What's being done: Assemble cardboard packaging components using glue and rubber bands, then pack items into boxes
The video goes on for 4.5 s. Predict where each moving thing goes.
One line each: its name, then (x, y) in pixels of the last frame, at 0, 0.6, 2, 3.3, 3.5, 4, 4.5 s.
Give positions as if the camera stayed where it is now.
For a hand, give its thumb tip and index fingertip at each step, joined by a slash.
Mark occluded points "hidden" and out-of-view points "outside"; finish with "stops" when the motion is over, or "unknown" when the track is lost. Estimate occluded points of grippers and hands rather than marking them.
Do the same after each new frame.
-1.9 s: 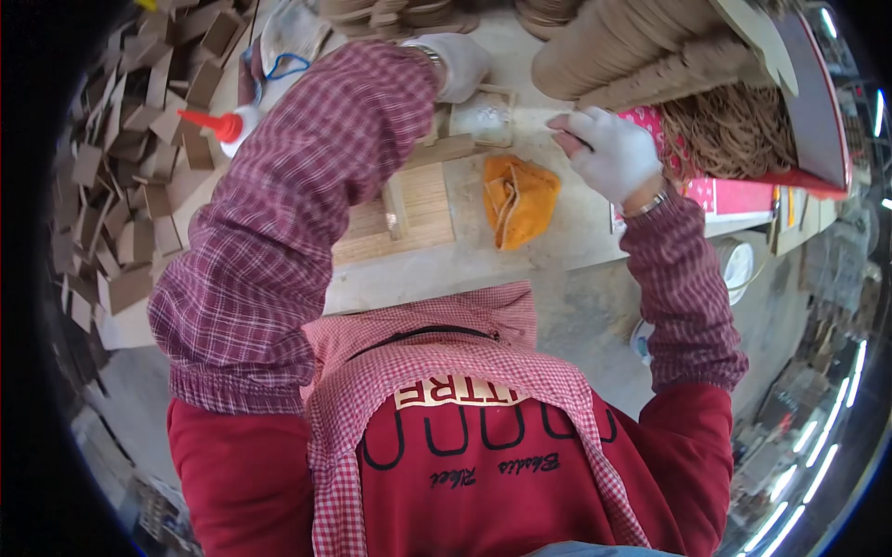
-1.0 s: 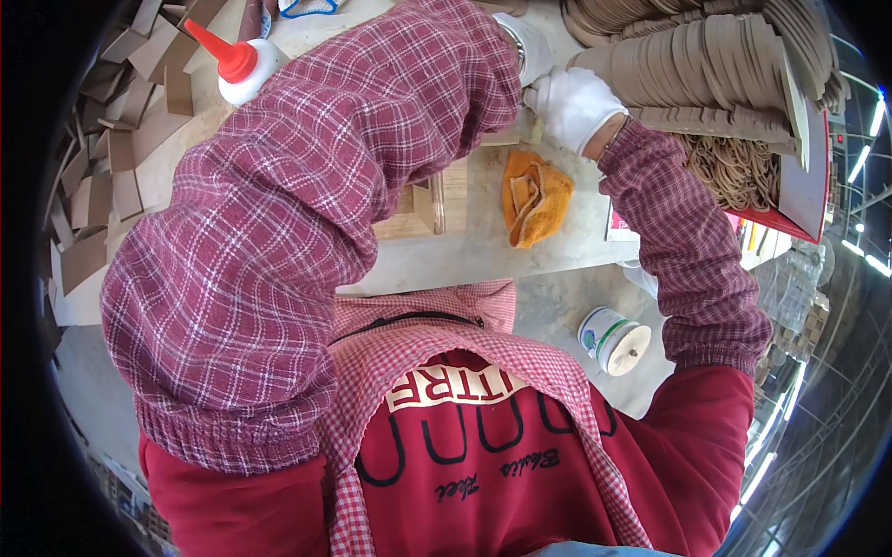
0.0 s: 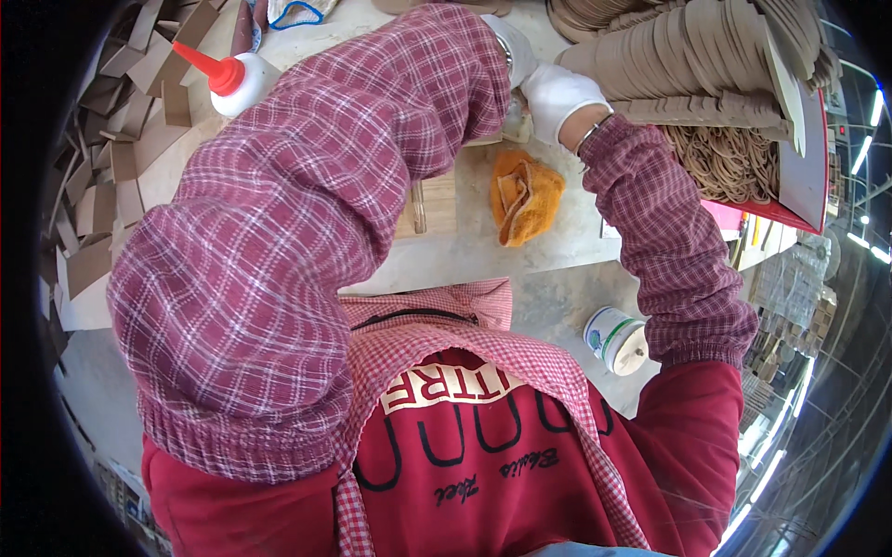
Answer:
right hand: (541, 109)/(535, 95) (541, 123)/(543, 113) (534, 116)/(539, 114) (539, 121)/(538, 105) (537, 128)/(535, 115) (541, 136)/(537, 131) (633, 212)/(622, 208)

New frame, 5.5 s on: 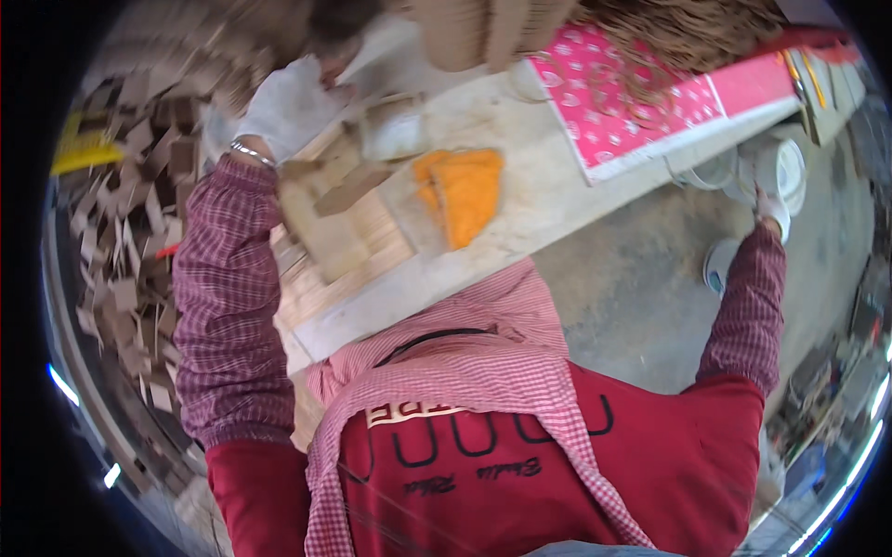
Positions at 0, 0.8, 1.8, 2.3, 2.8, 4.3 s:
orange cloth: (459, 192) (459, 192) (459, 192) (459, 187) (456, 181) (480, 164)
left hand: (341, 96)/(326, 90) (308, 341)/(290, 326) (331, 356)/(322, 345) (312, 364)/(306, 353) (325, 372)/(316, 361) (295, 345)/(290, 336)
right hand: (755, 189)/(756, 195) (710, 194)/(710, 183) (669, 194)/(673, 169) (508, 194)/(505, 170) (496, 180)/(494, 160) (537, 146)/(533, 118)

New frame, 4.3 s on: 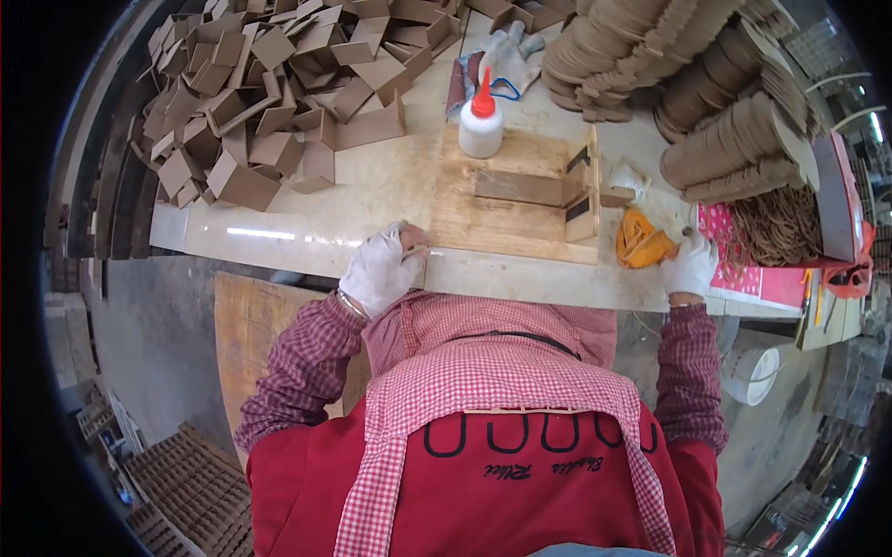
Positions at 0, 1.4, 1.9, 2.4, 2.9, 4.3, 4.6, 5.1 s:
white glue bottle with red nozzle: (481, 127) (444, 199) (394, 186) (392, 191) (400, 176) (467, 205) (413, 188) (389, 193)
white work glove with blue cuff: (507, 64) (507, 64) (525, 63) (515, 77) (502, 83) stops
left hand: (425, 259)/(424, 247) (475, 231)/(440, 180) (414, 207)/(389, 174) (409, 210)/(382, 176) (417, 197)/(380, 156) (472, 235)/(457, 180) (425, 205)/(403, 169) (391, 220)/(377, 188)
right hand: (672, 254)/(680, 237) (536, 104)/(528, 72) (509, 86)/(511, 83) (497, 97)/(509, 97) (495, 111)/(504, 105) (793, 150)/(804, 107) (776, 224)/(794, 212) (725, 262)/(727, 255)

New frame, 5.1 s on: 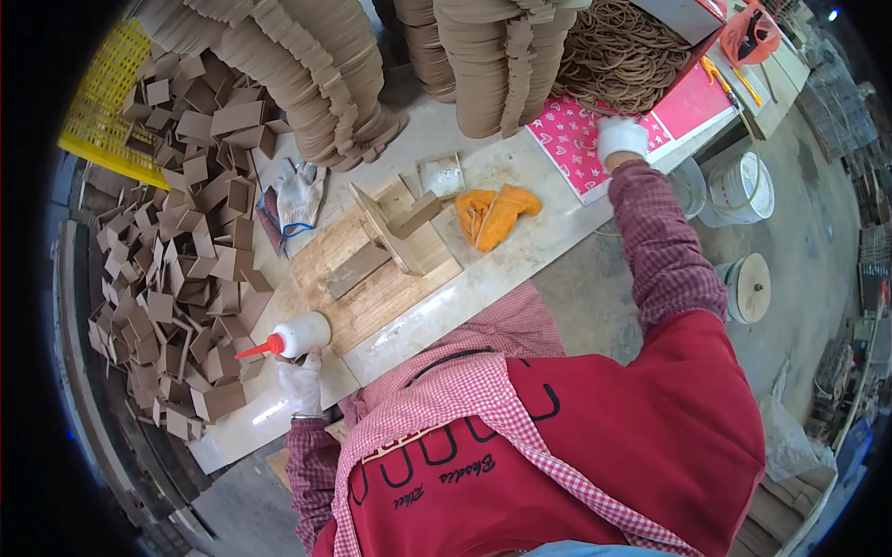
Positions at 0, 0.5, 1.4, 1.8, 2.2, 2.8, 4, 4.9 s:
white glue bottle with red nozzle: (297, 337) (296, 343) (300, 338) (304, 332) (313, 289) (381, 244) (482, 163) (448, 172)
U-shaped brown cardboard piece: (244, 347) (244, 347) (244, 347) (244, 347) (244, 347) (244, 347) (268, 315) (297, 312)
tall stack of rounded cardboard cutouts: (505, 60) (501, 60) (476, 65) (475, 53) stops
left hand: (315, 352)/(291, 338) (316, 364)/(297, 348) (321, 352)/(302, 340) (321, 335)/(296, 329) (337, 304)/(296, 282) (247, 365)/(269, 363) (256, 352)/(243, 347) (302, 372)/(259, 344)
right hand: (607, 143)/(606, 134) (547, 98)/(544, 92) (491, 142)/(513, 122) (536, 135)/(541, 111) (368, 266)/(343, 288) (400, 239)/(364, 230) (515, 152)/(485, 134) (474, 185)/(447, 143)

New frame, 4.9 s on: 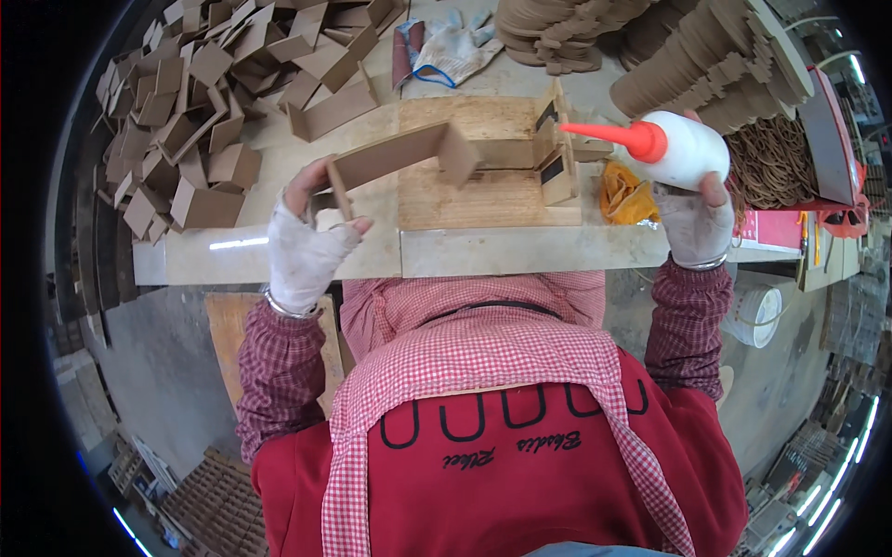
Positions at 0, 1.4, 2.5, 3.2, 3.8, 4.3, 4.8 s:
white glue bottle with red nozzle: (676, 149) (625, 162) (629, 166) (633, 167) (634, 164) (633, 136) (645, 133)
U-shaped brown cardboard piece: (397, 155) (470, 186) (473, 187) (478, 189) (482, 191) (487, 197) (488, 188)
left hand: (366, 226)/(328, 163) (459, 255)/(428, 169) (462, 255)/(440, 172) unknown
right hand: (702, 180)/(681, 127) (670, 151)/(631, 109) (668, 152)/(637, 106) (669, 153)/(641, 108) (671, 151)/(641, 104) (669, 123)/(644, 83) (681, 122)/(656, 86)

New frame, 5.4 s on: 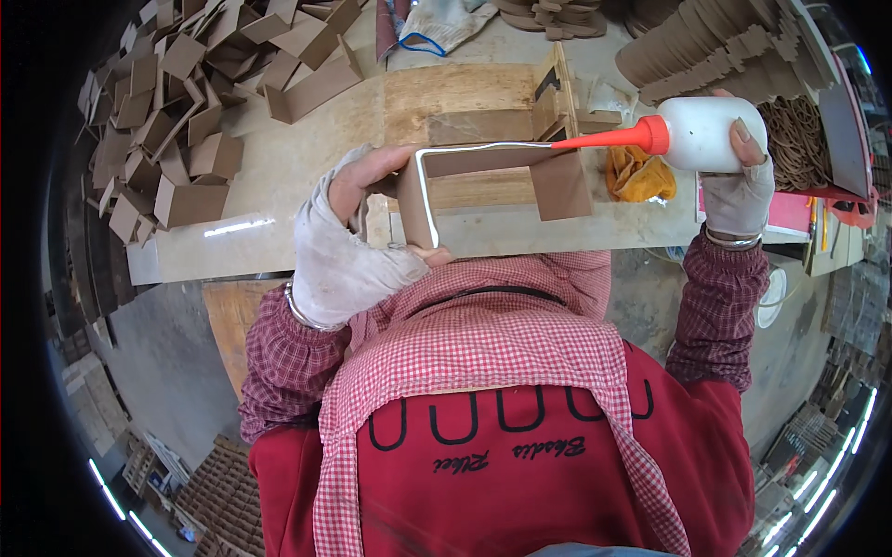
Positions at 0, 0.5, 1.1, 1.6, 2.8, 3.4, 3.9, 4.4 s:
white glue bottle with red nozzle: (701, 134) (712, 149) (720, 182) (717, 179) (632, 143) (618, 141) (626, 146) (639, 144)
U-shaped brown cardboard piece: (488, 163) (490, 162) (486, 157) (466, 131) (443, 86) (456, 91) (445, 88) (452, 83)
left hand: (445, 257)/(416, 152) (449, 261)/(412, 151) (441, 256)/(400, 147) (416, 226)/(367, 133) (364, 163)/(415, 142) (373, 157)/(414, 162) (351, 158)/(395, 165) (355, 154)/(403, 159)
right hand: (736, 132)/(716, 95) (743, 149)/(726, 113) (749, 183)/(734, 136) (753, 184)/(731, 135) (670, 142)/(652, 93) (671, 132)/(635, 89) (672, 138)/(639, 100) (681, 138)/(655, 103)

